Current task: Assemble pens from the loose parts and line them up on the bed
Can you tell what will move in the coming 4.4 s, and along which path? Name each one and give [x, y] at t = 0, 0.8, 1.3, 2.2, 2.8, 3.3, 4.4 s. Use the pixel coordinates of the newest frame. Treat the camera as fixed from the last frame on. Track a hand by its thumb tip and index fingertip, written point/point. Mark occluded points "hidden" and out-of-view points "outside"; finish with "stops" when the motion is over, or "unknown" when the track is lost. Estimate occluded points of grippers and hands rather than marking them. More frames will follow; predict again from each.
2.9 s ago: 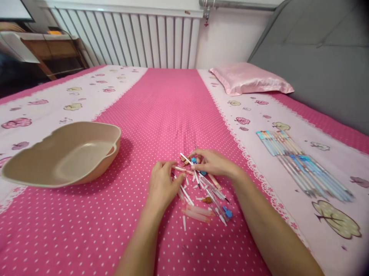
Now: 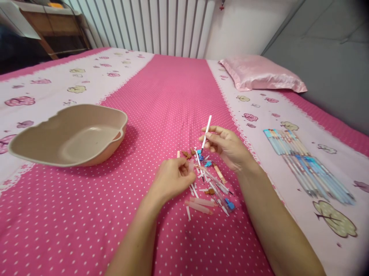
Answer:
white pen refill: [206, 133] [207, 130] [204, 133] [190, 148] [169, 141] [168, 141] [196, 150]
translucent pink pen grip section: [191, 166] [190, 163] [188, 163] [188, 159] [171, 150] [170, 150] [191, 159]
pink printed pen barrel: [189, 164] [189, 164] [189, 164] [189, 164] [189, 164] [189, 164] [218, 123]
left hand: [190, 173]/[189, 177] [192, 164]/[193, 170] [190, 164]/[192, 168] [191, 161]/[191, 166] [174, 153]/[176, 154] [174, 152]/[176, 153] [196, 162]/[195, 169]
right hand: [204, 135]/[203, 131] [205, 134]/[202, 130] [197, 141]/[200, 141] [200, 140]/[194, 127] [214, 165]/[216, 160] [210, 158]/[209, 153] [213, 125]/[212, 125]

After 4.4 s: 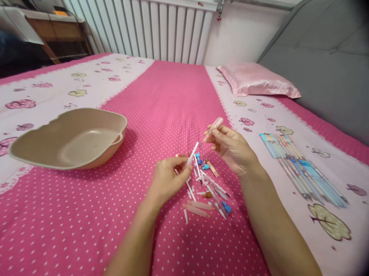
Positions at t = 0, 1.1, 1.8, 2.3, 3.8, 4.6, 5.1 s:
pink printed pen barrel: [214, 129] [200, 138] [201, 138] [202, 138] [196, 135] stops
left hand: [194, 165]/[193, 172] [196, 167]/[196, 175] [197, 168]/[200, 174] [199, 169]/[200, 170] stops
right hand: [210, 130]/[209, 129] [195, 145]/[195, 142] [195, 145]/[197, 144] [195, 147]/[200, 145] [193, 150]/[190, 137] stops

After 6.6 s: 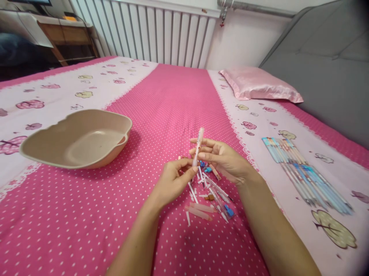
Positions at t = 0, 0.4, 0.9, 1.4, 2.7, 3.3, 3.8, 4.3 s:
translucent pink pen grip section: [195, 163] [195, 163] [195, 163] [196, 163] [187, 162] [191, 162] stops
pink printed pen barrel: [199, 140] [201, 140] [198, 139] [198, 140] [186, 155] [198, 141] [195, 139] [199, 141]
left hand: [200, 169]/[200, 173] [200, 169]/[198, 175] [198, 166]/[197, 177] [199, 166]/[198, 177] [191, 162]/[193, 158] [198, 166]/[195, 169] [197, 165]/[197, 170] [197, 166]/[196, 173]
right hand: [197, 156]/[191, 141] [194, 156]/[192, 144] [195, 157]/[189, 144] [195, 160]/[195, 146] [189, 161]/[189, 156] [190, 155]/[195, 151] [193, 152]/[195, 143] [191, 156]/[196, 148]

